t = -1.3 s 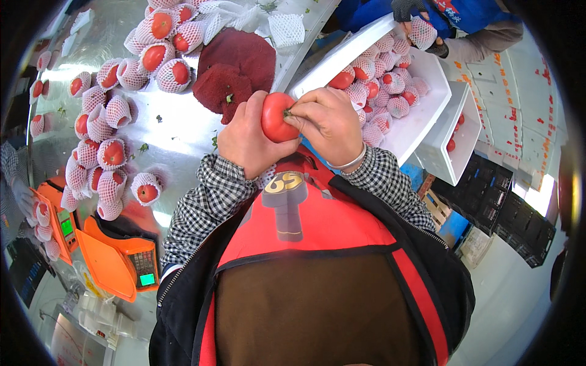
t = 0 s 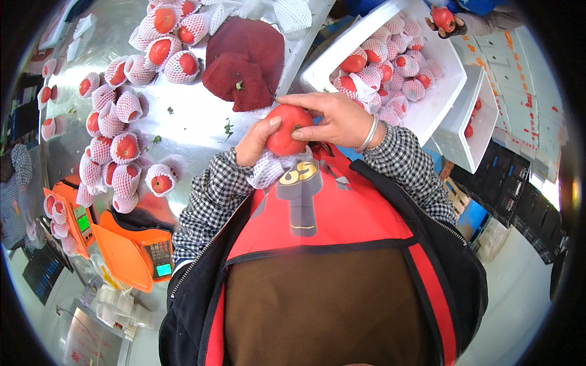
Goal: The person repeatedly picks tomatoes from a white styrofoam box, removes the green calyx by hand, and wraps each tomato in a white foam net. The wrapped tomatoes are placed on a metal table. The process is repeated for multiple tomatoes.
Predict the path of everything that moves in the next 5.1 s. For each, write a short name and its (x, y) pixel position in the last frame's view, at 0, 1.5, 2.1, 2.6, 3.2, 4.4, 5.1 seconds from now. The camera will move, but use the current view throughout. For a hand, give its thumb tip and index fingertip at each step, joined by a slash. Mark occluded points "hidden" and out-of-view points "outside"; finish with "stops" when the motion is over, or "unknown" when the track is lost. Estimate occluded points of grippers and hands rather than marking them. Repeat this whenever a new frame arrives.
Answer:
red tomato: (287, 129) (243, 104) (253, 113) (260, 111) (264, 109) (266, 117) (277, 119)
white foam net: (267, 171) (272, 127) (287, 144) (288, 145) (288, 144) (293, 150) (296, 154)
white foam net: hidden (250, 155) (259, 158) (250, 159) (261, 159) (254, 164) (263, 163)
left hand: (275, 114)/(299, 118) (211, 106)/(261, 90) (236, 97)/(265, 79) (223, 100)/(277, 96) (233, 101)/(277, 92) (225, 99)/(279, 100) (246, 96)/(286, 96)
right hand: (297, 134)/(281, 100) (296, 103)/(286, 88) (240, 83)/(238, 71) (276, 72)/(271, 64) (282, 120)/(278, 111) (306, 59)/(317, 61) (286, 116)/(285, 101)

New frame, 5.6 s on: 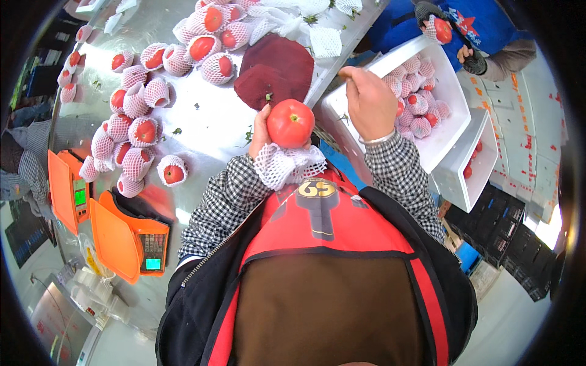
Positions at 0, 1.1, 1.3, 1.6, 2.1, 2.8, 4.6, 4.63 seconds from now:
red tomato: (290, 124) (268, 109) (257, 101) (223, 110) (204, 120) (146, 109) (99, 116) (99, 116)
white foam net: (308, 162) (221, 128) (218, 132) (195, 121) (190, 121) (144, 106) (98, 116) (98, 116)
white foam net: (274, 166) (238, 168) (225, 181) (230, 179) (211, 167) (180, 86) (263, 52) (263, 52)
left hand: (265, 102)/(303, 115) (223, 138)/(183, 110) (204, 139)/(203, 127) (200, 138)/(196, 126) (209, 134)/(167, 108) (154, 113)/(124, 98) (262, 67)/(289, 65) (250, 70)/(275, 67)
right hand: (338, 89)/(337, 70) (285, 81)/(244, 95) (268, 74)/(227, 93) (213, 124)/(211, 100) (192, 122)/(191, 110) (188, 89)/(190, 80) (352, 116)/(352, 77) (356, 113)/(348, 79)

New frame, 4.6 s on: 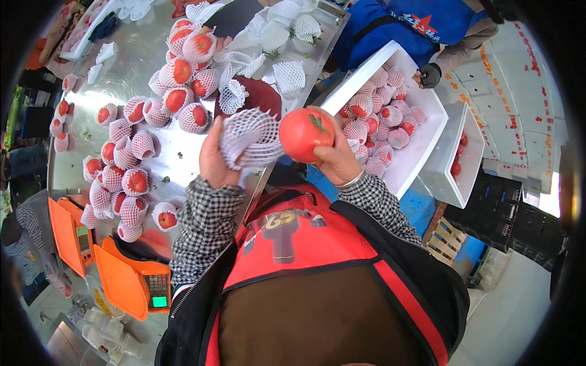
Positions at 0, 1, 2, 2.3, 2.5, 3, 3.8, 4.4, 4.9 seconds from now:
red tomato: (306, 135) (247, 150) (270, 158) (282, 149) (313, 138) (438, 151) hidden hidden hidden
white foam net: (251, 139) (262, 199) (274, 200) (281, 203) (281, 197) (258, 174) (288, 200) (298, 190) (266, 182)
red tomato: hidden hidden hidden hidden hidden hidden (366, 122) (296, 133) (254, 144)
white foam net: hidden hidden hidden hidden hidden hidden (365, 124) (298, 136) (254, 141)
left hand: (218, 120)/(240, 114) (217, 139)/(261, 135) (256, 146)/(283, 143) (252, 145)/(298, 164) (272, 148)/(290, 168) (258, 140)/(261, 143) (293, 177)/(288, 178) (282, 136)/(287, 119) (221, 130)/(242, 124)
right hand: (319, 146)/(311, 111) (283, 151)/(285, 132) (275, 151)/(274, 139) (283, 167)/(285, 134) (336, 129)/(314, 125) (455, 163)/(442, 144) (342, 130)/(363, 125) (300, 160)/(314, 128) (261, 174)/(269, 115)

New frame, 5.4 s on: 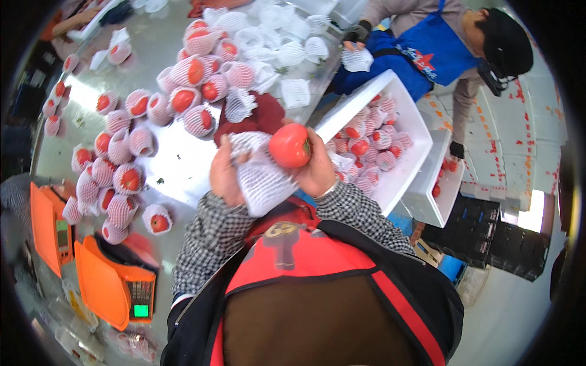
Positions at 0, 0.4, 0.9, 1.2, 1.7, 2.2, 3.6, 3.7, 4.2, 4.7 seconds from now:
white foam net: (266, 188) (249, 210) hidden hidden hidden (279, 215) (178, 206) (171, 205) hidden hidden
red tomato: (290, 145) (286, 150) (265, 163) (272, 172) (285, 186) (276, 170) (216, 171) (200, 159) (119, 152) (79, 158)
white foam net: (251, 149) (249, 177) hidden hidden hidden (259, 204) (198, 161) (195, 161) (114, 152) (78, 157)
left hand: (226, 134)/(251, 134) (264, 181)/(240, 148) (283, 182)/(249, 145) (287, 190)/(263, 147) (298, 212)/(280, 161) (246, 154)/(285, 174) (184, 174)/(181, 169) (208, 183)/(200, 167) (133, 154)/(108, 137) (84, 156)/(65, 153)
right hand: (311, 127)/(287, 121) (307, 131)/(283, 134) (275, 185)/(274, 145) (281, 176)/(282, 167) (310, 116)/(312, 116) (285, 187)/(268, 146) (212, 177)/(208, 148) (203, 158)/(211, 122) (176, 140)/(176, 115) (242, 93)/(240, 68)

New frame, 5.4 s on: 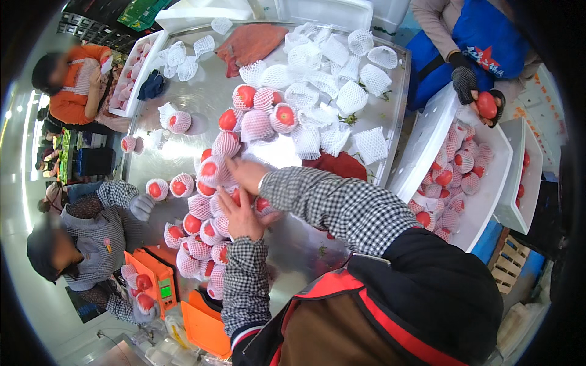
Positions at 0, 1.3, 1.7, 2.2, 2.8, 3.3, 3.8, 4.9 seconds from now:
red tomato: hidden hidden hidden hidden (412, 215) (425, 212) (444, 223) (430, 237)
white foam net: hidden hidden hidden hidden (413, 216) (424, 214) (423, 217) hidden
left hand: (274, 215)/(240, 185) (251, 207)/(242, 198) (260, 207)/(242, 193) (298, 160)/(274, 140) (384, 98)/(389, 68) (405, 240)/(405, 221) (405, 204)/(414, 201) (413, 259)/(424, 223)
right hand: (238, 175)/(228, 157) (205, 190)/(191, 172) (286, 128)/(273, 114) (410, 128)/(411, 114) (407, 222)/(421, 208) (429, 214)/(429, 196) (446, 236)/(449, 202) (424, 249)/(431, 216)

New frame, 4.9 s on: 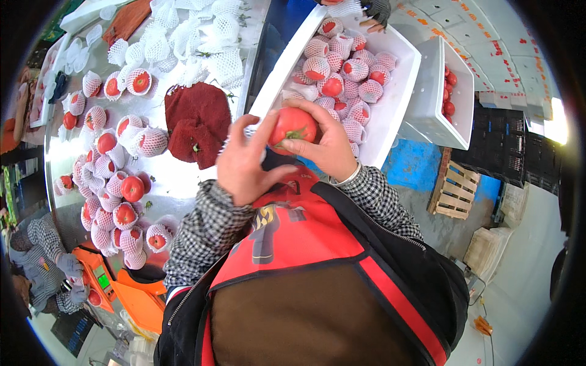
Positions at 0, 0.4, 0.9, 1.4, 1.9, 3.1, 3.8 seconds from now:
red tomato: (292, 130) (272, 137) (277, 144) (269, 143) (270, 141) (291, 130) (228, 137)
white foam net: hidden hidden (271, 189) (270, 177) (270, 176) (232, 137) (231, 133)
left hand: (288, 166)/(272, 112) (293, 162)/(262, 113) (246, 125)/(285, 134) (245, 124)/(271, 118) (247, 128)/(265, 121) (195, 119)/(215, 116) (253, 169)/(247, 150)
right hand: (286, 145)/(289, 107) (296, 127)/(284, 110) (282, 170)/(275, 115) (277, 155)/(266, 114) (277, 155)/(265, 120) (313, 109)/(277, 111) (239, 137)/(241, 91)

